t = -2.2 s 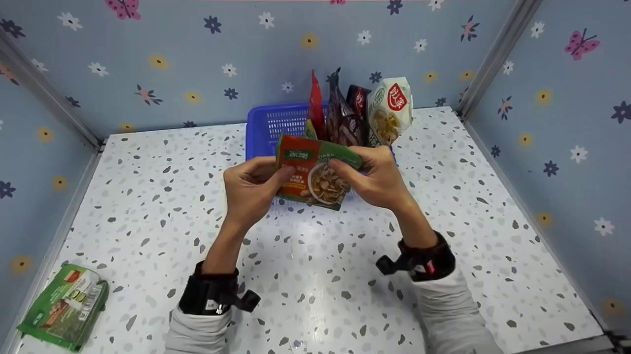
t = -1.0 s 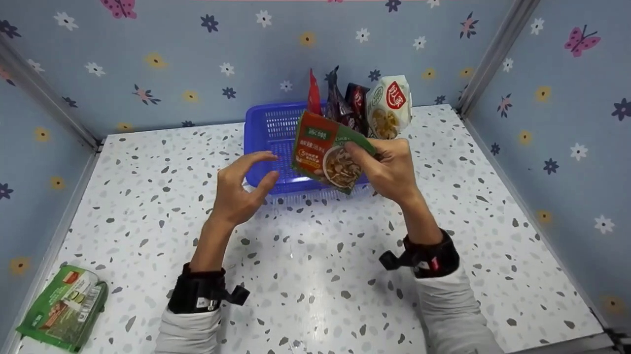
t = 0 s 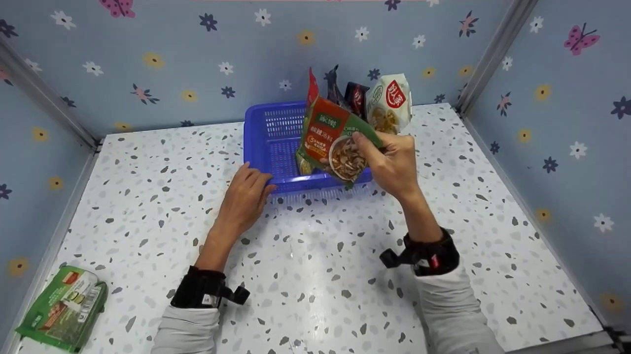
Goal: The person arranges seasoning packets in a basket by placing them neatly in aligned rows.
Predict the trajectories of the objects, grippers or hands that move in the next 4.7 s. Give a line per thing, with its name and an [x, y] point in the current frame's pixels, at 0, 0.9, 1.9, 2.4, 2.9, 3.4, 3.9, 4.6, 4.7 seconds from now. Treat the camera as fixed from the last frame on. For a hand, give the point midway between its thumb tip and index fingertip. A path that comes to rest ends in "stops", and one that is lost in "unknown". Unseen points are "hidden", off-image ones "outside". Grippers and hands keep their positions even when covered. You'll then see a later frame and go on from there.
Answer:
orange-red and green soup seasoning packet: [336, 144] [317, 132] [281, 139] [278, 147] [292, 152] [293, 153] [294, 150] [302, 151] [302, 150]
right hand: [348, 136] [320, 128] [282, 133] [282, 143] [288, 145] [290, 146] [288, 148] [301, 152] [304, 151]

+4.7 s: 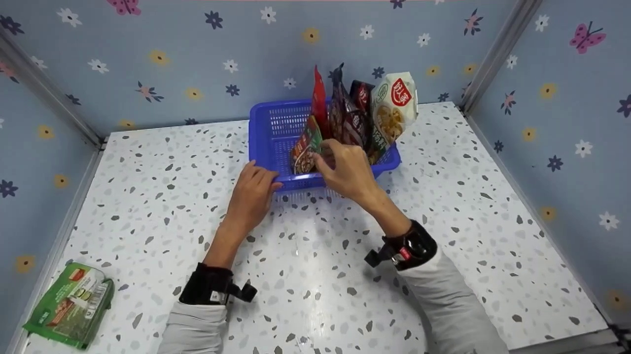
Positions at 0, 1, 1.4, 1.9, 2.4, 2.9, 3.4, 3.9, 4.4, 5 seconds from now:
green and brown chicken soup seasoning packet: [70, 304] [70, 304] [70, 304] [70, 304] [70, 304] [70, 304] [72, 306] [81, 299] [107, 284] [110, 283]
left hand: [273, 174] [273, 175] [274, 175] [272, 175] [205, 187] [120, 226] [108, 251] [119, 258] [128, 233] [99, 251]
right hand: [310, 148] [328, 170] stops

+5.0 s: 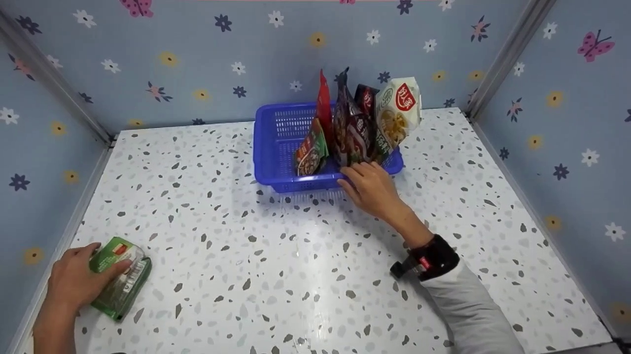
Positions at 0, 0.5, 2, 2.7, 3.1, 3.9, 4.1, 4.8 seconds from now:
green and brown chicken soup seasoning packet: [114, 277] [125, 276] [271, 192] [306, 185] [309, 176] [326, 162] stops
left hand: [105, 246] [117, 240] [269, 171] [307, 166] [301, 150] [304, 162] [310, 169] [310, 172]
right hand: [331, 172] [332, 172] [323, 172] [304, 177] [311, 169] [329, 159] stops

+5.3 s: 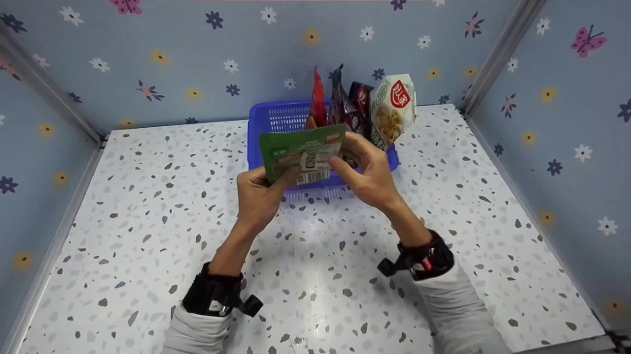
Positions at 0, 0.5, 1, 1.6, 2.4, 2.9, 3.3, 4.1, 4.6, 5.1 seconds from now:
green and brown chicken soup seasoning packet: [304, 156] [289, 143] [299, 147] [309, 153] [314, 152] [328, 143] [348, 131] [350, 129] [321, 130] [288, 130]
left hand: [291, 163] [271, 151] [273, 158] [286, 164] [292, 165] [306, 167] [287, 174] [270, 175] stops
right hand: [323, 145] [318, 145] [298, 150] [305, 154] [315, 159] [329, 147] [347, 133] [350, 131] [320, 128] [282, 124]

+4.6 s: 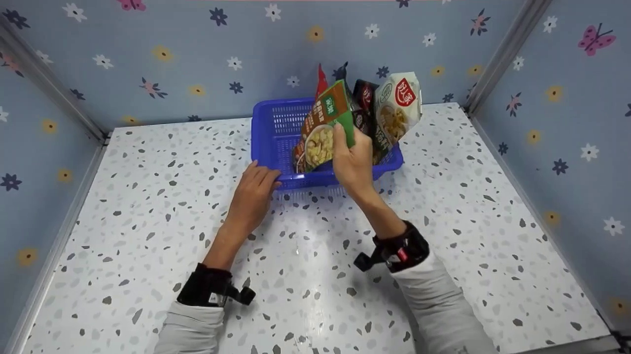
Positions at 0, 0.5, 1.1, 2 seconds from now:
green and brown chicken soup seasoning packet: [326, 128] [292, 128] [285, 142] [289, 152]
right hand: [325, 126] [286, 122] [278, 138] [289, 148]

